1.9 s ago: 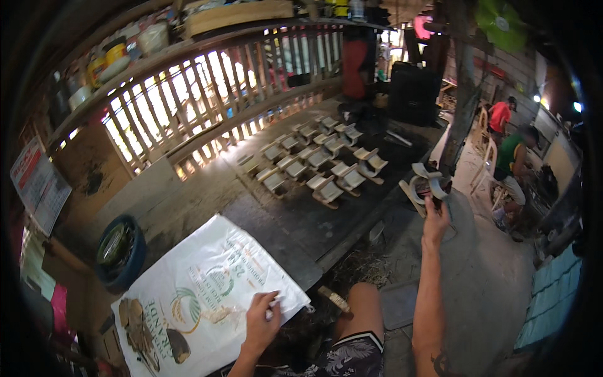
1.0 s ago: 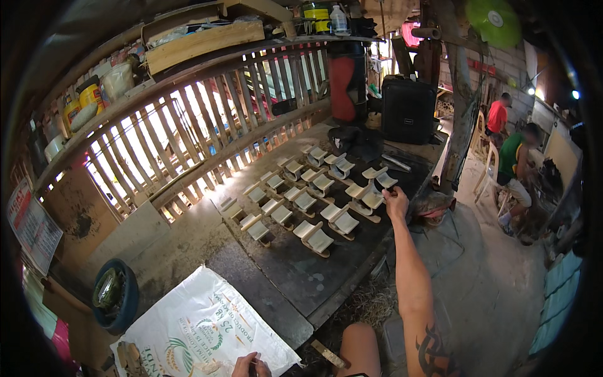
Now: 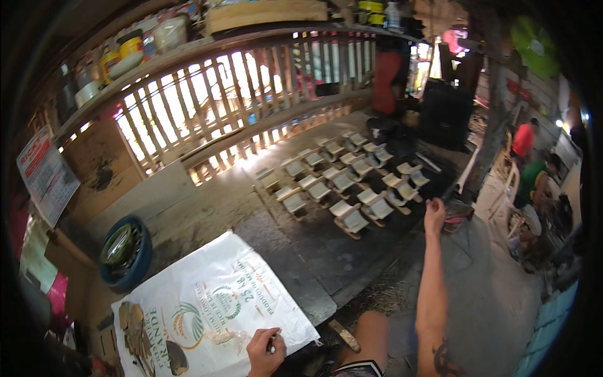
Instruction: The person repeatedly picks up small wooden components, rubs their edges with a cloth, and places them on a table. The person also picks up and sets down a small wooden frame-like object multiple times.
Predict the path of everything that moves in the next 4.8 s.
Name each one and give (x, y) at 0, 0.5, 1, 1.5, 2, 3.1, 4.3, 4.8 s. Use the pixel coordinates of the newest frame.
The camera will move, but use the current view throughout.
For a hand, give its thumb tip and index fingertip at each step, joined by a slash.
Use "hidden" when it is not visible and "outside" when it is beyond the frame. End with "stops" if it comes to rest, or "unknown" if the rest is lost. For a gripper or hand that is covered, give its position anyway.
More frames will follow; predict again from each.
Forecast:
small glue bottle: (271, 347) (270, 345) (268, 343) (269, 343) (268, 341) hidden (261, 339) (262, 339)
right hand: (428, 199)/(434, 197) outside unknown

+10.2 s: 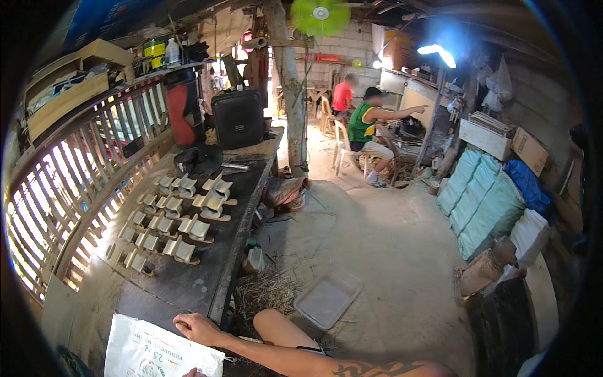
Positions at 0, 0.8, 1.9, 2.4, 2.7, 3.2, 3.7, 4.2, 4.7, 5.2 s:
right hand: (176, 325)/(176, 321) (177, 325)/(178, 323) (177, 325)/(176, 322) (176, 325)/(177, 322) (177, 325)/(177, 322) (182, 324)/(180, 320) (186, 321)/(184, 319) (185, 323)/(183, 320) (186, 321)/(184, 319) (189, 318)/(187, 316)

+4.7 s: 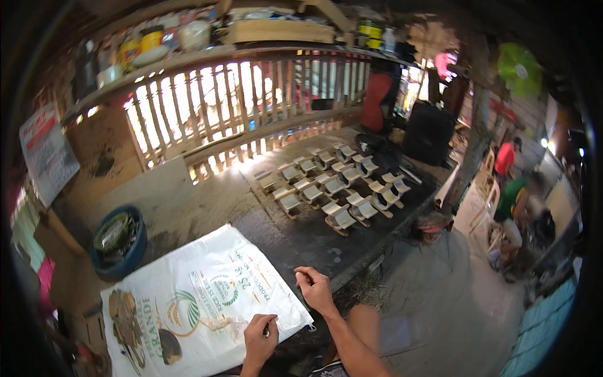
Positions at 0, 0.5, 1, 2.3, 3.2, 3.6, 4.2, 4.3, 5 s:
bamboo holder with ring frame and curved top: (395, 185) (395, 185) (395, 185) (395, 185) (395, 185) (395, 185) (395, 185) (395, 185) (408, 183)
right hand: (298, 274)/(296, 271) (302, 273)/(300, 270) (303, 272)/(302, 270) (299, 273)/(297, 271) (417, 206)/(412, 209) (414, 189)/(415, 190) (403, 197)/(410, 196) (398, 200)/(407, 198) (405, 194)/(412, 194)

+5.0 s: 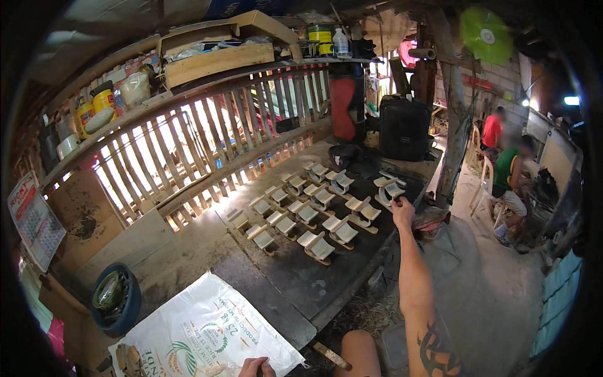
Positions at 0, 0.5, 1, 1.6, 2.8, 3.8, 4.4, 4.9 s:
bamboo holder with ring frame and curved top: (389, 191) (406, 179) (269, 343) outside hidden (164, 310) (163, 312) (163, 331)
bamboo holder with ring frame and curved top: (317, 247) (317, 247) (317, 247) (317, 247) (302, 258) (262, 289) (270, 282) (304, 249)
left hand: (264, 364)/(265, 359) (265, 359)/(261, 352) (267, 367)/(254, 343) outside outside/(160, 376) (162, 326)/(162, 314) (163, 328)/(164, 319) (161, 346)/(161, 342)
right hand: (390, 201)/(398, 199) (415, 187)/(416, 184) (302, 339)/(295, 322) (327, 269)/(333, 262) (307, 272)/(320, 248) (280, 298)/(295, 247) (285, 293)/(297, 247) (311, 260)/(336, 227)

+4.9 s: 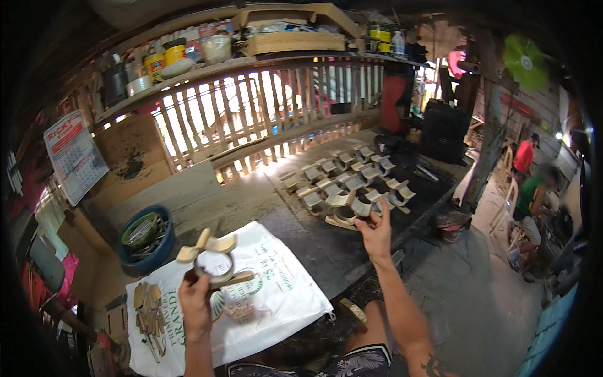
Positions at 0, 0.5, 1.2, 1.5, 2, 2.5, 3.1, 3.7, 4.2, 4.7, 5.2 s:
bamboo holder with ring frame and curved top: (211, 260) (181, 295) (211, 288) (243, 280) (319, 255) (439, 173) (415, 182) stops
left hand: (204, 275)/(204, 272) (173, 308)/(172, 300) (203, 303)/(200, 289) (236, 295)/(233, 283) (297, 286)/(291, 268) (289, 315)/(288, 308) (292, 319)/(291, 312) (293, 319)/(292, 313) (297, 319)/(296, 313) (301, 316)/(300, 311) (300, 315)/(300, 310)
right hand: (355, 219)/(379, 197) (359, 221)/(384, 206) (365, 223)/(387, 207) (344, 250)/(348, 237) (331, 273)/(334, 255) (433, 187)/(439, 187) (414, 194)/(422, 193) (420, 197)/(427, 195) (370, 230)/(380, 218) (362, 221)/(377, 207) (364, 211)/(382, 192)

